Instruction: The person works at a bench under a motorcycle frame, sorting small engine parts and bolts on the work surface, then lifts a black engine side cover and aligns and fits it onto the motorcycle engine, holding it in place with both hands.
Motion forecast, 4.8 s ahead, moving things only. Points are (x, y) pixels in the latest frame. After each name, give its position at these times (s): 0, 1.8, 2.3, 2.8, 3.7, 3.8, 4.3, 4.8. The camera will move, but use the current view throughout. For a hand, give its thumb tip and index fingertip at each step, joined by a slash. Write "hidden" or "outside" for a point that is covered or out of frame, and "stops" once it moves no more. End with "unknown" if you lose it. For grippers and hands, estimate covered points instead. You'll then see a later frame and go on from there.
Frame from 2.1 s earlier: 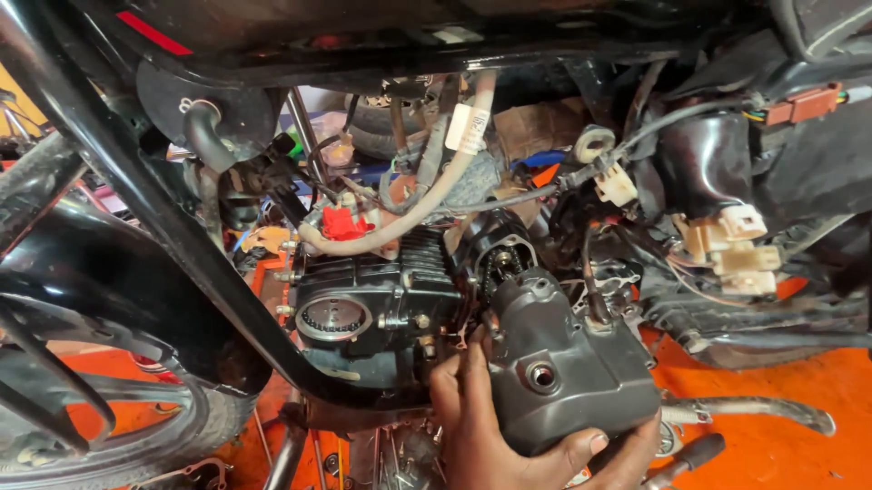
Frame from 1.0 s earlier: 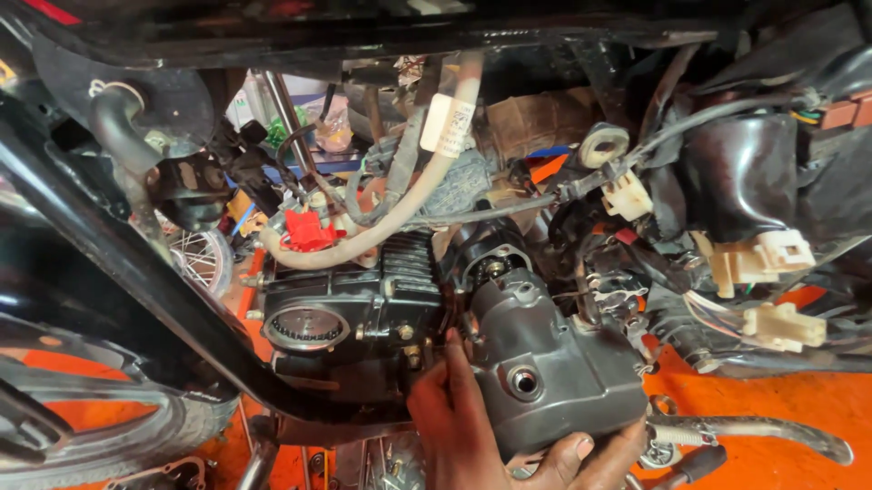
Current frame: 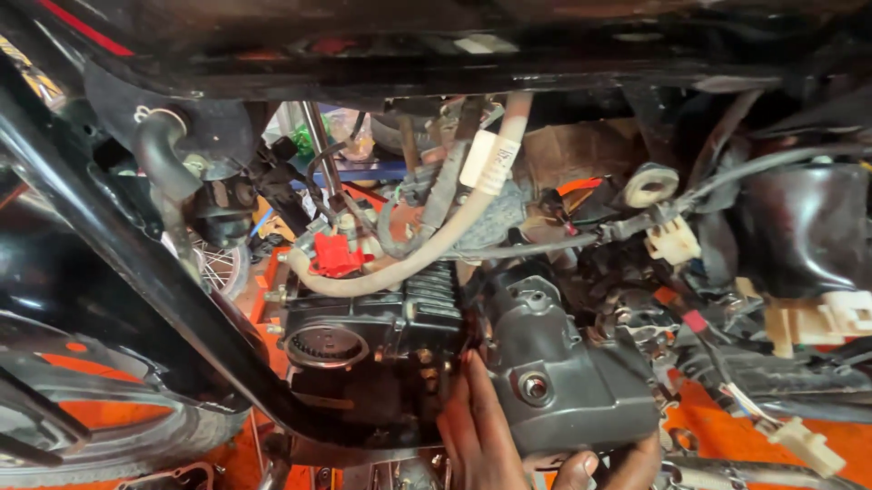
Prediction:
black engine side cover: (561, 377) (567, 398) (550, 373) (566, 398) stops
left hand: (591, 453)/(466, 358) (477, 399)/(467, 344) (463, 382)/(468, 340) (471, 390)/(469, 342) (462, 403)/(471, 352) (460, 403)/(469, 351) (461, 411)/(469, 357) (476, 413)/(463, 359)
right hand: (585, 433)/(635, 398) (631, 467)/(634, 440) unknown

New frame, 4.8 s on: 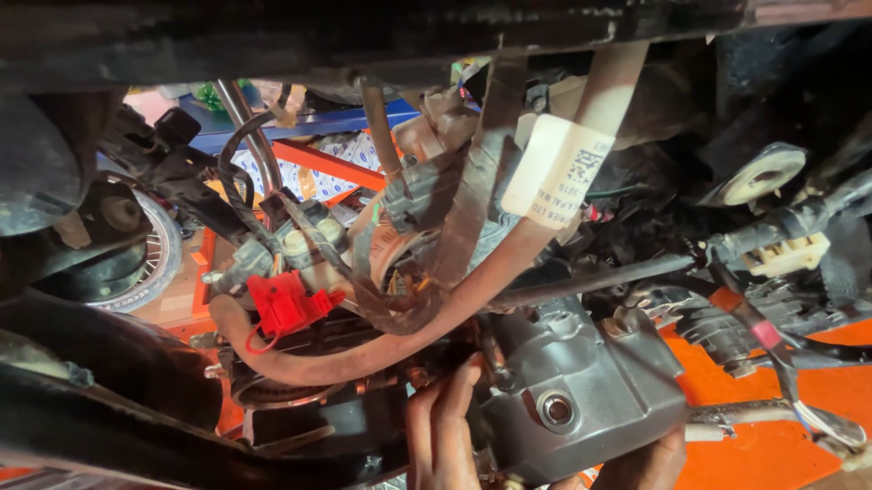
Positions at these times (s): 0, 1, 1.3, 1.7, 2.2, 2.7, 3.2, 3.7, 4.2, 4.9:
black engine side cover: (578, 392) (588, 387) (602, 395) (587, 383) (593, 394) (592, 386) (593, 385) (593, 392) (589, 383) (593, 392)
left hand: (490, 427)/(469, 367) (576, 474)/(482, 359) (592, 484)/(501, 364) (584, 483)/(479, 352) (588, 489)/(488, 366) (587, 484)/(490, 364) (586, 489)/(482, 365) outside/(483, 377) outside/(479, 371) outside/(484, 379)
right hand: (681, 410)/(651, 372) (626, 430)/(658, 377) (594, 449)/(677, 392) (702, 427)/(666, 387) (596, 482)/(652, 427) (611, 479)/(636, 431) (608, 475)/(651, 432) (593, 472)/(642, 419) (583, 448)/(622, 417) (609, 487)/(686, 418)

